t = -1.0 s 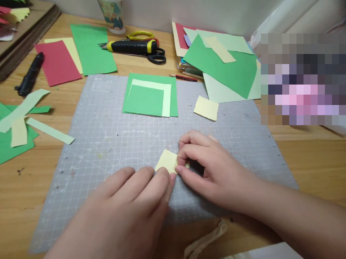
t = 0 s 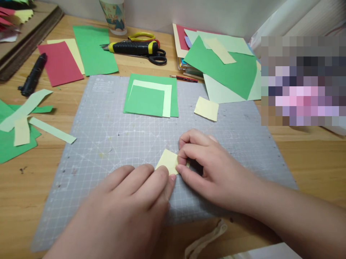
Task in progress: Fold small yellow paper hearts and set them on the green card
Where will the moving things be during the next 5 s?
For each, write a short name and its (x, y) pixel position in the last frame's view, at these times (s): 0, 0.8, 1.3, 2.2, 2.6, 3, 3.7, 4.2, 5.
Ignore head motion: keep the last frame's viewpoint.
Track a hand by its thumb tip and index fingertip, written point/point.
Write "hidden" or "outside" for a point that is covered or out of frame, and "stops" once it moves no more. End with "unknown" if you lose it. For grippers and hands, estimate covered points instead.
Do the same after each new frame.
small folded yellow paper: (169, 162) (169, 162) (169, 162) (173, 163) (177, 163) (177, 170) (173, 167) (178, 166) (175, 160)
left hand: (162, 201)/(171, 185) (161, 200)/(170, 187) (162, 204)/(166, 191) (156, 199)/(169, 187) (172, 192)/(182, 178) (163, 202)/(168, 190) (164, 197)/(169, 190) (164, 168)/(150, 170) (147, 182)/(181, 198)
right hand: (183, 164)/(183, 170) (182, 164)/(183, 170) (182, 165)/(183, 170) (197, 191)/(183, 171) (204, 183)/(203, 188) (202, 181)/(220, 193) (178, 160)/(180, 163) (184, 169)/(187, 139) (181, 170)/(185, 188)

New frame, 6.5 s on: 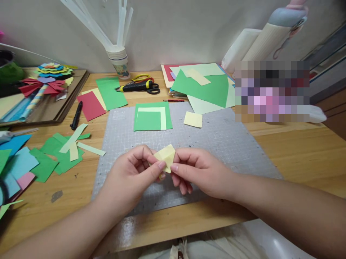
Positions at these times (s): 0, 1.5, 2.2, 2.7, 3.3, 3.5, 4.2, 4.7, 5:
small folded yellow paper: (166, 157) (158, 157) (162, 166) (163, 171) (163, 176) (165, 176) (161, 169) (162, 172) (164, 171)
left hand: (168, 162)/(157, 171) (163, 160)/(147, 155) (169, 167)/(162, 150) (169, 163)/(162, 171) (170, 170)/(162, 176) (169, 170)/(162, 178) (169, 165)/(160, 173) (172, 169)/(162, 177) (170, 166)/(162, 179)
right hand: (170, 168)/(177, 177) (165, 168)/(169, 171) (170, 175)/(177, 173) (166, 161)/(170, 167) (165, 177)/(173, 175) (166, 174)/(174, 174) (163, 173)/(173, 173) (165, 173)/(173, 174) (165, 169)/(173, 172)

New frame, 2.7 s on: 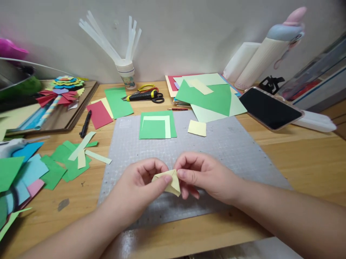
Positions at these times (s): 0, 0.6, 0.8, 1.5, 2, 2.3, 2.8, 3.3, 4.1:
small folded yellow paper: (170, 181) (170, 187) (172, 187) (167, 179) (168, 182) (170, 182) (169, 182) (168, 189) (170, 189)
left hand: (175, 173)/(168, 181) (177, 180)/(168, 187) (176, 180)/(169, 188) (176, 175)/(166, 183) (179, 180)/(169, 188) (177, 177)/(168, 189) (175, 181)/(167, 188) (174, 187)/(166, 192) (174, 189)/(166, 193)
right hand: (174, 171)/(176, 177) (172, 188)/(180, 186) (172, 184)/(180, 185) (170, 184)/(179, 183) (171, 184)/(180, 185) (171, 179)/(180, 183) (171, 185)/(181, 185) (170, 187)/(180, 186) (172, 189)/(183, 187)

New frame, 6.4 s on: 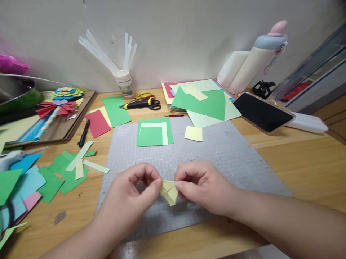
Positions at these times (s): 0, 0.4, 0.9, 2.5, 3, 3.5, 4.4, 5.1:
small folded yellow paper: (169, 191) (163, 175) (164, 181) (167, 169) (166, 170) (172, 159) (168, 170) (169, 168)
left hand: (160, 179)/(157, 185) (171, 179)/(169, 185) (168, 185)/(164, 194) unknown
right hand: (177, 188)/(183, 194) (170, 178)/(177, 185) (170, 194)/(178, 195) (168, 181)/(177, 186) (169, 181)/(178, 187) (170, 170)/(179, 180) (166, 183)/(179, 192) (171, 180)/(186, 187)

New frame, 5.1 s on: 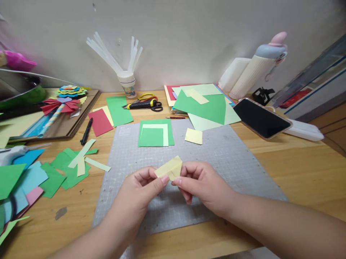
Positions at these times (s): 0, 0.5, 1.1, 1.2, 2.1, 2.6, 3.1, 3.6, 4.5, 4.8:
small folded yellow paper: (170, 168) (169, 168) (167, 183) (168, 183) (168, 185) (170, 177) stops
left hand: (171, 175)/(161, 187) (171, 176)/(163, 184) (176, 182)/(167, 190) (175, 183)/(168, 190) (175, 183)/(169, 191) (163, 175)/(167, 178) (166, 183)/(165, 190) (165, 178)/(163, 185) stops
right hand: (171, 180)/(186, 188) (174, 176)/(184, 181) (173, 176)/(179, 182) (174, 178)/(183, 184) (173, 181)/(179, 186) (178, 178)/(175, 182) (173, 183)/(177, 188) (174, 176)/(174, 181) (173, 172)/(174, 178) (173, 172)/(175, 179)

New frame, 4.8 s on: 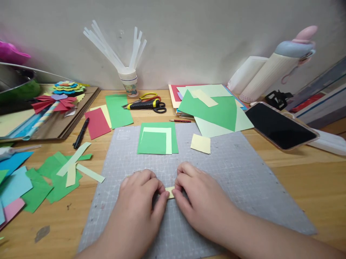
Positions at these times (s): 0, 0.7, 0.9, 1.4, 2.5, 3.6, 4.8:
small folded yellow paper: (170, 192) (170, 192) (170, 192) (173, 192) (172, 192) (168, 196) (177, 225)
left hand: (166, 191)/(164, 199) (164, 191)/(163, 198) (165, 192)/(164, 196) (166, 192)/(168, 199) (164, 191)/(167, 201) (156, 193)/(169, 199) (180, 209)/(174, 223)
right hand: (176, 187)/(178, 195) (177, 187)/(178, 195) (177, 186)/(179, 193) (178, 188)/(178, 193) (177, 218)/(168, 202) (178, 196)/(182, 200) (175, 212)/(184, 222)

